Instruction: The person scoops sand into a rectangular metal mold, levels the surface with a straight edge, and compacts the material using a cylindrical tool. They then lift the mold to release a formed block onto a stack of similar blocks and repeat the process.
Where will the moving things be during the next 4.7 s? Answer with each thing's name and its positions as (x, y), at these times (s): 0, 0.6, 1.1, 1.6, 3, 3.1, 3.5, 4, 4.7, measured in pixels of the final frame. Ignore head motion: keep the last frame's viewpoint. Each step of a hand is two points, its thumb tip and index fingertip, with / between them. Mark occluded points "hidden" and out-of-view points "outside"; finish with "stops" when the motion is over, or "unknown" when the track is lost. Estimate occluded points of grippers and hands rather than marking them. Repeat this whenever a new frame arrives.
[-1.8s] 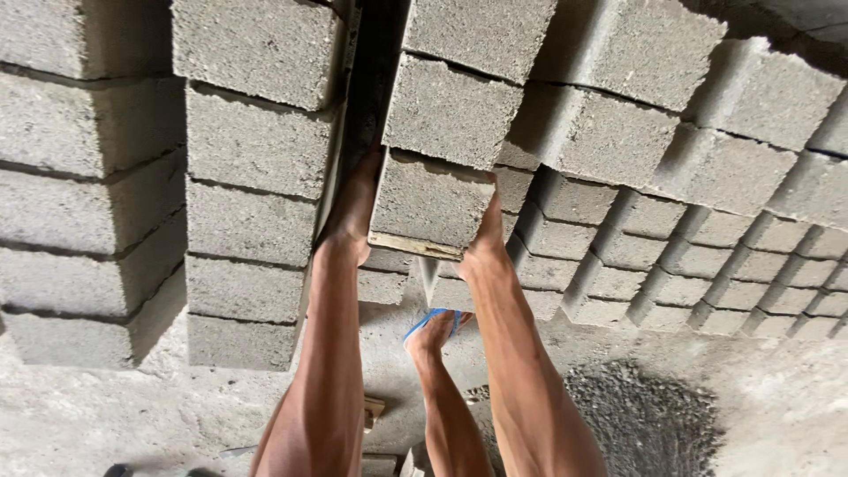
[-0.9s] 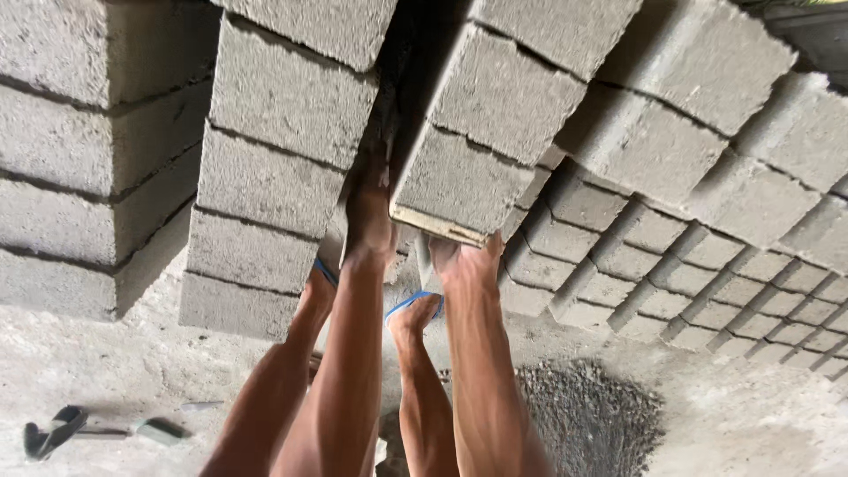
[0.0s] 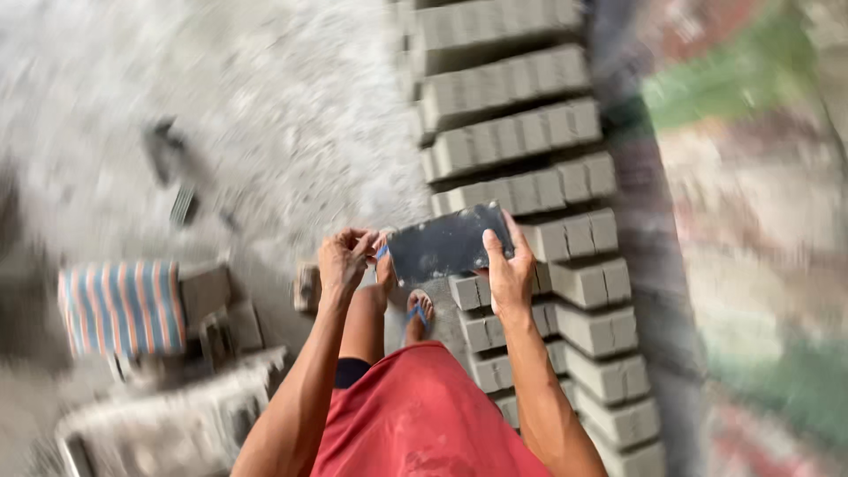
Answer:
black rectangular base plate: (450, 244) (158, 353) outside (97, 447) (180, 414) stops
rectangular metal mold with handles: (215, 307) (215, 307) (215, 307) (215, 307) (215, 307) (215, 307) (215, 307) (159, 347) (142, 455)
left hand: (377, 240)/(373, 242) (137, 403)/(177, 394) outside (106, 461)/(152, 451) (191, 398)/(193, 389) (191, 387)/(190, 384) (232, 322)/(245, 308) (240, 325)/(241, 312) (232, 430)/(238, 421)
right hand: (491, 238)/(505, 221) (110, 354)/(110, 316) outside (42, 464)/(49, 464) (121, 403)/(119, 392) (116, 386)/(125, 387) (140, 329)/(142, 331) (107, 350)/(104, 334) (100, 448)/(111, 431)

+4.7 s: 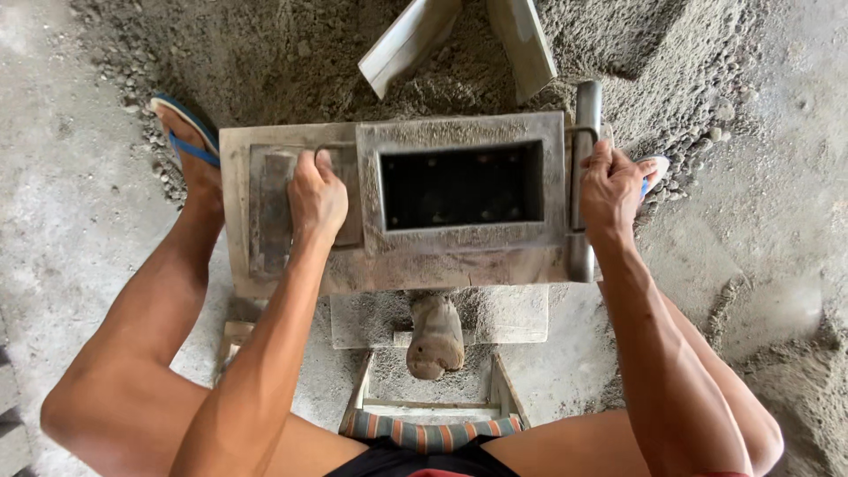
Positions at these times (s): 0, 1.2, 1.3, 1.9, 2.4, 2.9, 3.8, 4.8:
metal scoop plate: (408, 42) outside outside outside outside (425, 8) outside (325, 58)
metal scoop plate: (522, 45) outside outside (500, 4) outside (588, 12) (450, 55) (414, 50)
left hand: (321, 162)/(325, 169) (363, 8)/(360, 16) (344, 31)/(339, 37) (389, 25)/(383, 53) (382, 28)/(380, 49) (391, 72)/(386, 70) (368, 17)/(364, 16) (331, 87)/(312, 82)
right hand: (597, 163)/(579, 185) outside outside/(546, 10) (505, 31)/(495, 49) (575, 30)/(549, 43) (600, 68)/(580, 83) (482, 57)/(486, 66) (453, 65)/(454, 70)

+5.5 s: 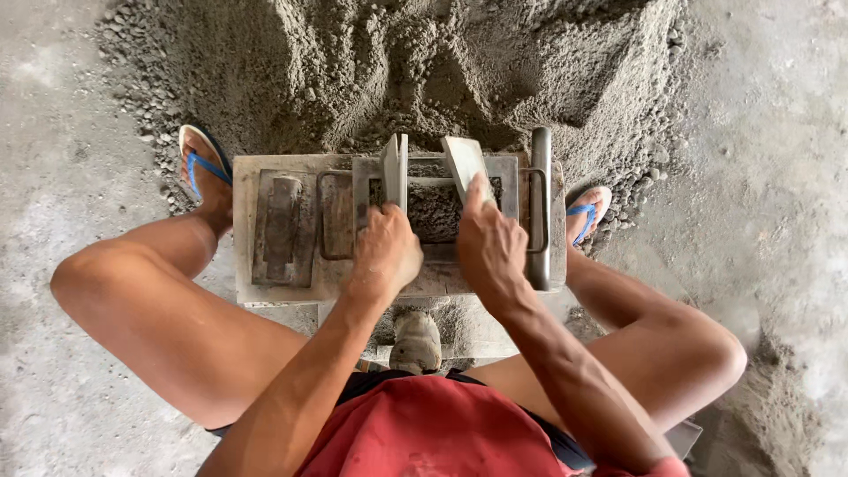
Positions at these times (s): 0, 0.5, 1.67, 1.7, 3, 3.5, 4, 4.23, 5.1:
metal scoop plate: (396, 175) (451, 187) (446, 189) (447, 181) (401, 82) stops
metal scoop plate: (466, 172) (437, 225) (438, 228) (442, 234) (487, 85) stops
wooden press block with handle: hidden hidden hidden hidden hidden (188, 395) (191, 371) (157, 353) (467, 189)
left hand: (403, 242)/(390, 223) (406, 199)/(444, 189) (403, 198)/(437, 189) (391, 191)/(430, 175) (326, 186)/(322, 185) (120, 204)/(120, 186) (240, 350)/(216, 346) (208, 336)/(182, 328) (506, 225)/(479, 186)
right hand: (497, 218)/(490, 178) (484, 221)/(476, 225) (489, 225)/(480, 229) (505, 221)/(500, 227) (545, 201)/(535, 214) (330, 132)/(348, 144) (146, 309)/(150, 308) (64, 276)/(88, 276) (529, 195)/(547, 193)

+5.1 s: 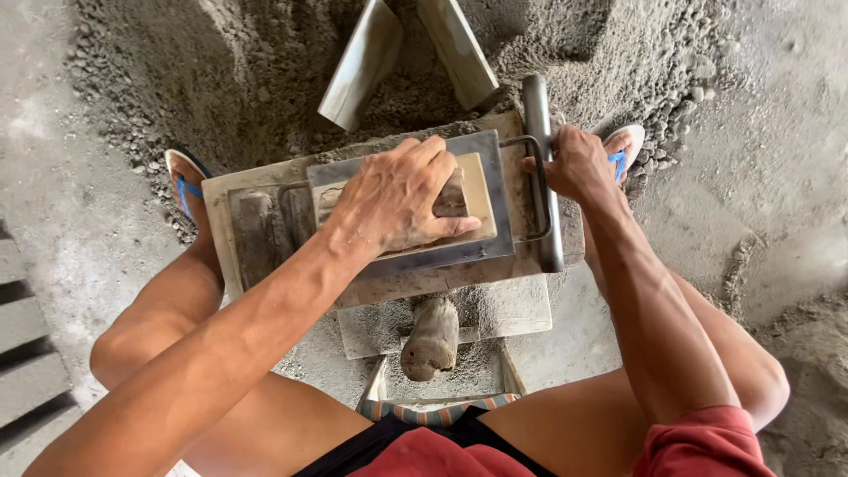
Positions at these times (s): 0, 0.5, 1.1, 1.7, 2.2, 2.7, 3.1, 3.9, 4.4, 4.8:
wooden press block with handle: (408, 208) (417, 207) (376, 238) (384, 220) (380, 225) (401, 219) (395, 224) (403, 209) (398, 218) (102, 253)
steel pipe: (543, 172) (594, 155) (440, 261) (482, 203) (459, 219) (445, 247) (435, 222) (534, 238) (509, 184) (509, 184)
left hand: (476, 234)/(438, 189) (485, 230)/(449, 192) (368, 285)/(345, 200) (377, 279)/(352, 193) (378, 276)/(355, 192) (377, 277)/(356, 191) (378, 280)/(353, 192) (443, 254)/(417, 184) (431, 242)/(416, 201) (202, 240)/(137, 196)
right hand: (524, 170)/(549, 160) (605, 131)/(593, 151) (409, 251)/(412, 268) (440, 244)/(448, 237) (419, 258)/(418, 290) (436, 235)/(430, 268) (419, 271)/(421, 263) (518, 222)/(512, 256) (482, 231)/(452, 188) (191, 244)/(131, 194)

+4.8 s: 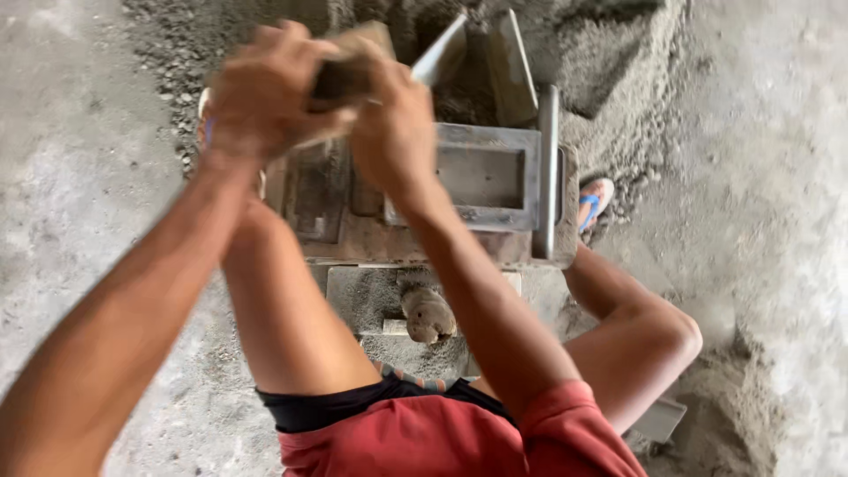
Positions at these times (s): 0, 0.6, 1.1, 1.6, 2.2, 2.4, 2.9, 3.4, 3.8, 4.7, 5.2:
wooden press block with handle: (338, 77) (196, 333) (216, 311) (235, 290) stops
flat metal scraper with lip: (659, 419) hidden hidden hidden hidden (612, 462) (569, 449) (613, 433) (652, 419) (632, 472) outside
left hand: (353, 118)/(324, 64) (224, 324)/(189, 312) (301, 73)/(288, 45) (558, 199)/(545, 149) (733, 428)/(731, 405) (687, 424)/(669, 404) (699, 374)/(681, 361) (674, 319)/(662, 314) (701, 385)/(689, 377) (755, 462)/(748, 449) (765, 283)/(772, 269)
right hand: (373, 105)/(353, 50) (181, 297)/(175, 282) (443, 156)/(455, 136) (608, 226)/(610, 199) (633, 419)/(634, 425) (618, 474)/(610, 475) (564, 447)/(560, 452) (589, 317)/(584, 318) (636, 427)/(635, 436) (615, 469)/outside (784, 399)/(803, 416)

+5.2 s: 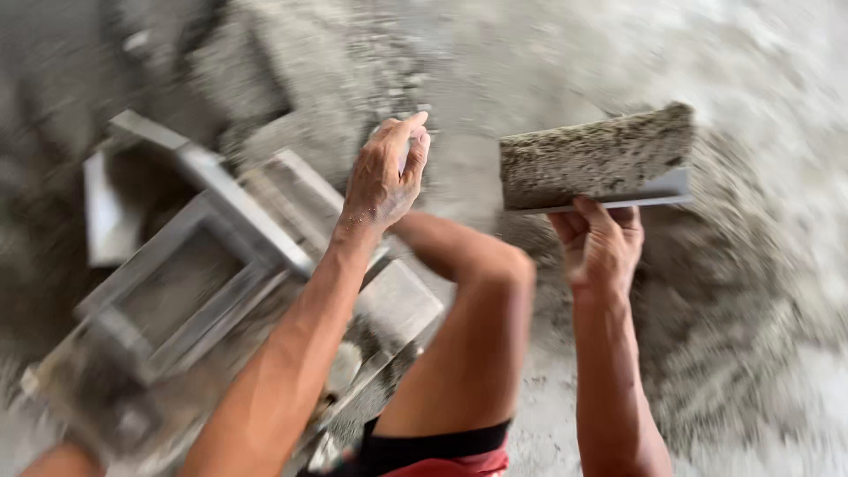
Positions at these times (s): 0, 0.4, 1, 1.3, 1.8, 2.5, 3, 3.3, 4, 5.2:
flat metal scraper with lip: (596, 170) (238, 248) (160, 169) (104, 332) (195, 251) (150, 221) (146, 265) (113, 299) (245, 181) (314, 196)
left hand: (423, 147)/(426, 125) (90, 298)/(84, 271) (14, 358)/(10, 321) (24, 355)/(21, 321) (93, 315)/(87, 286) (97, 311)/(89, 282) (22, 372)/(12, 334) outside (104, 308)/(92, 279) (77, 268)/(103, 235)
right hand: (575, 204)/(599, 206) (246, 277)/(264, 249) (176, 200)/(164, 173) (113, 342)/(111, 283) (199, 261)/(202, 168) (162, 217)/(170, 203) (141, 287)/(179, 268) (134, 313)/(157, 302) (251, 199)/(286, 186) (316, 214)/(353, 189)

